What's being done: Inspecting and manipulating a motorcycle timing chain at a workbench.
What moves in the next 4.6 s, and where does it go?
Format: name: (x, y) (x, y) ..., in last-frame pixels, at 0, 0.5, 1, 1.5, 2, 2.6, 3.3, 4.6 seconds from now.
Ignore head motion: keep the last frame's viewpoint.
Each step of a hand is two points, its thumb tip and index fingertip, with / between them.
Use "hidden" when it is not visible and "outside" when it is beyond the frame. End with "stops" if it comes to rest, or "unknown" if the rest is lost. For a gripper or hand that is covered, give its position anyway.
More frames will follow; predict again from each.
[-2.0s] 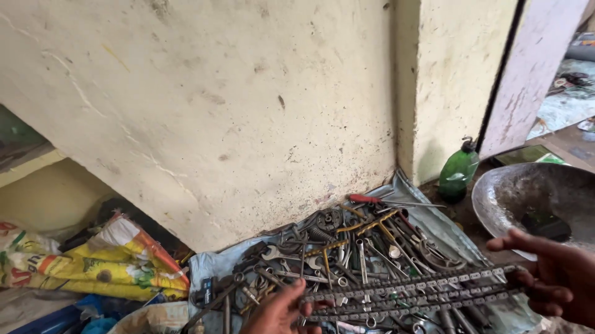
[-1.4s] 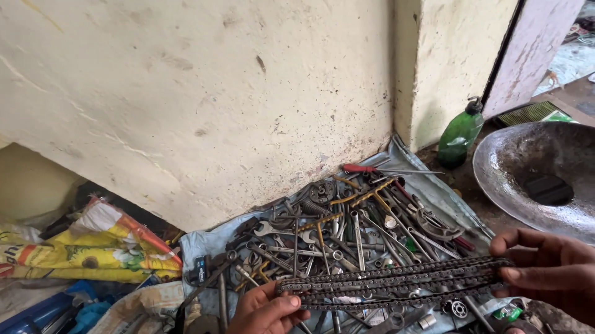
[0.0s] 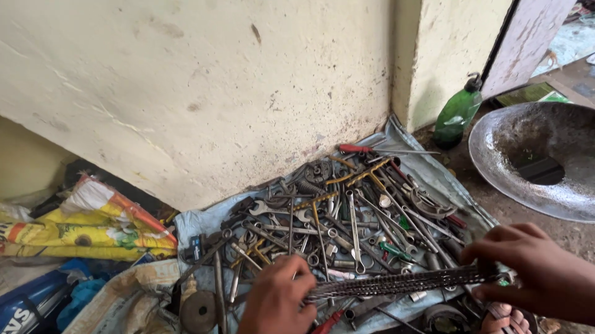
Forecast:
metal timing chain: (395, 283) (399, 284) (399, 288) (402, 290) (403, 287) (407, 288) (409, 296) (421, 299)
left hand: (308, 305)/(310, 290) (334, 314)/(334, 290) (357, 291)/(357, 292) (382, 298)/(381, 295) (389, 291)/(384, 287) (381, 281)/(379, 277) (390, 300)/(389, 298) (394, 305)/(401, 288)
right hand: (474, 292)/(458, 261) (464, 306)/(444, 275) (446, 302)/(428, 284) (440, 324)/(416, 291) outside/(410, 284) (454, 315)/(423, 277) (437, 328)/(412, 289) (433, 321)/(418, 286)

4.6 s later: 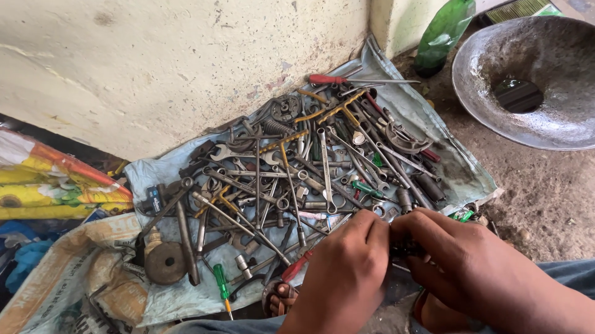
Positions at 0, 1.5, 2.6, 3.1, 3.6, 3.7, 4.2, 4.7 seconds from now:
metal timing chain: (402, 249) hidden (429, 218) (421, 216) (415, 224) (414, 225) (405, 230) (397, 227)
left hand: (372, 256)/(381, 239) (418, 267)/(428, 246) (399, 250)/(404, 221) (378, 228)/(381, 213) (380, 244)/(376, 217) (378, 243)/(374, 217) (379, 246)/(380, 218) (372, 240)/(379, 223)
right hand: (412, 270)/(398, 235) (428, 285)/(407, 262) (480, 216)/(468, 189) (480, 194)/(470, 182) (465, 199)/(454, 187) (460, 203)/(449, 190) (432, 237)/(418, 215) (403, 241)/(388, 219)

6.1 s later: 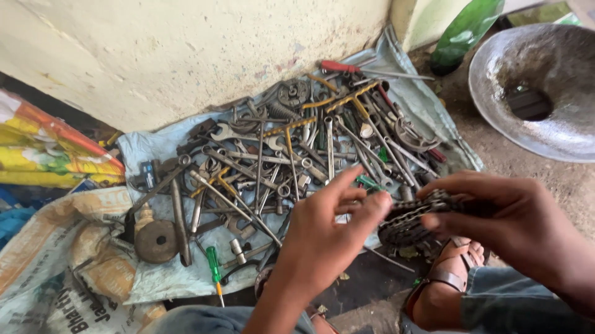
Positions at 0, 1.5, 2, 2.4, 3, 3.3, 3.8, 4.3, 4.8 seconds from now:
metal timing chain: (414, 223) (436, 230) (476, 277) (455, 296) (442, 295) (439, 290) (450, 280) (455, 270) (454, 267)
left hand: (388, 203)/(361, 172) (419, 230)/(417, 213) (459, 275)/(459, 254) (438, 295)/(431, 274) (427, 284)/(411, 253) (409, 284)/(406, 241) (404, 288)/(408, 246) (436, 310)/(432, 297) (434, 309)/(444, 296)
right hand: (439, 226)/(430, 199) (498, 149)/(417, 196) (521, 208)/(414, 198) (477, 274)/(449, 205) (482, 228)/(385, 223) (477, 226)/(388, 214) (499, 218)/(415, 193) (516, 215)/(428, 182) (515, 215)/(426, 183)

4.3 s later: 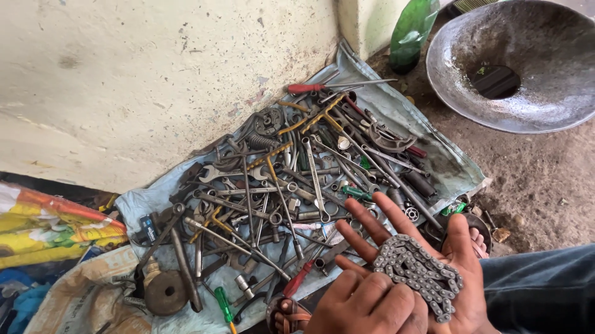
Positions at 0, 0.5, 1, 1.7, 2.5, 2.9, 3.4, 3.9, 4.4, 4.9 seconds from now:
metal timing chain: (418, 275) (416, 272) (415, 280) (407, 291) (392, 309) (387, 316) (395, 326) (387, 322) (404, 304) (403, 305)
left hand: (413, 318)/(406, 305) (409, 317)/(414, 302) outside/(425, 325) outside (400, 290)/(393, 276) (340, 256)/(337, 240) (396, 309)/(405, 292) (352, 257)/(344, 260) (411, 323)/(392, 251) outside/(391, 276)
right hand: (465, 208)/(372, 194) (463, 208)/(369, 196) (460, 208)/(366, 201) (434, 226)/(349, 221) (376, 273)/(339, 273) (384, 255)/(346, 284) (391, 301)/(377, 274) (377, 260)/(330, 306) (407, 245)/(366, 254) (405, 243)/(363, 252)

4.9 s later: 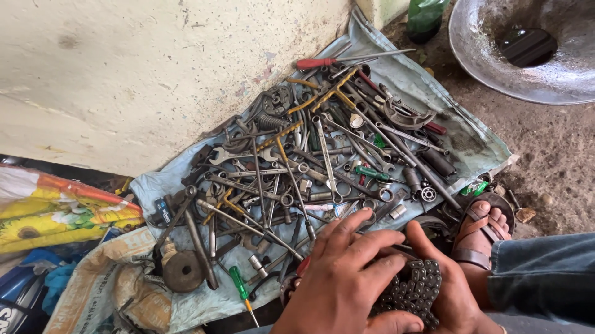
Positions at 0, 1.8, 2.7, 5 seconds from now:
metal timing chain: (411, 290) hidden (359, 298) hidden
left hand: (417, 327)/(398, 261) (347, 239)/(395, 244) (275, 275)/(327, 207) unknown
right hand: (416, 227)/(371, 236) (381, 308)/(369, 255) (430, 295)/(410, 267) (477, 227)/(410, 203)

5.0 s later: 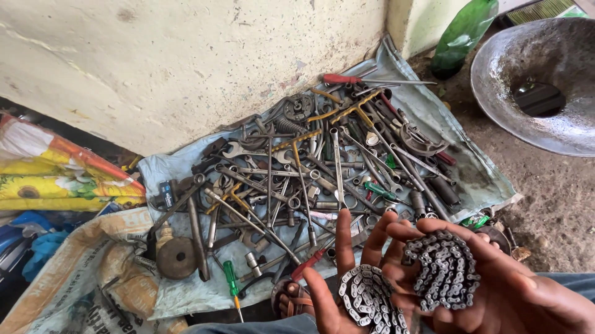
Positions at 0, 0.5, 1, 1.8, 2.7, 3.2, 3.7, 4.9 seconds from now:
metal timing chain: hidden hidden hidden (364, 294) (377, 306) (374, 307) (373, 308) (373, 318)
right hand: (500, 262)/(427, 229) (455, 263)/(434, 228) (448, 264)/(431, 234) (331, 292)/(358, 247) (425, 318)/(398, 271) (425, 324)/(392, 285) (411, 325)/(385, 294) unknown

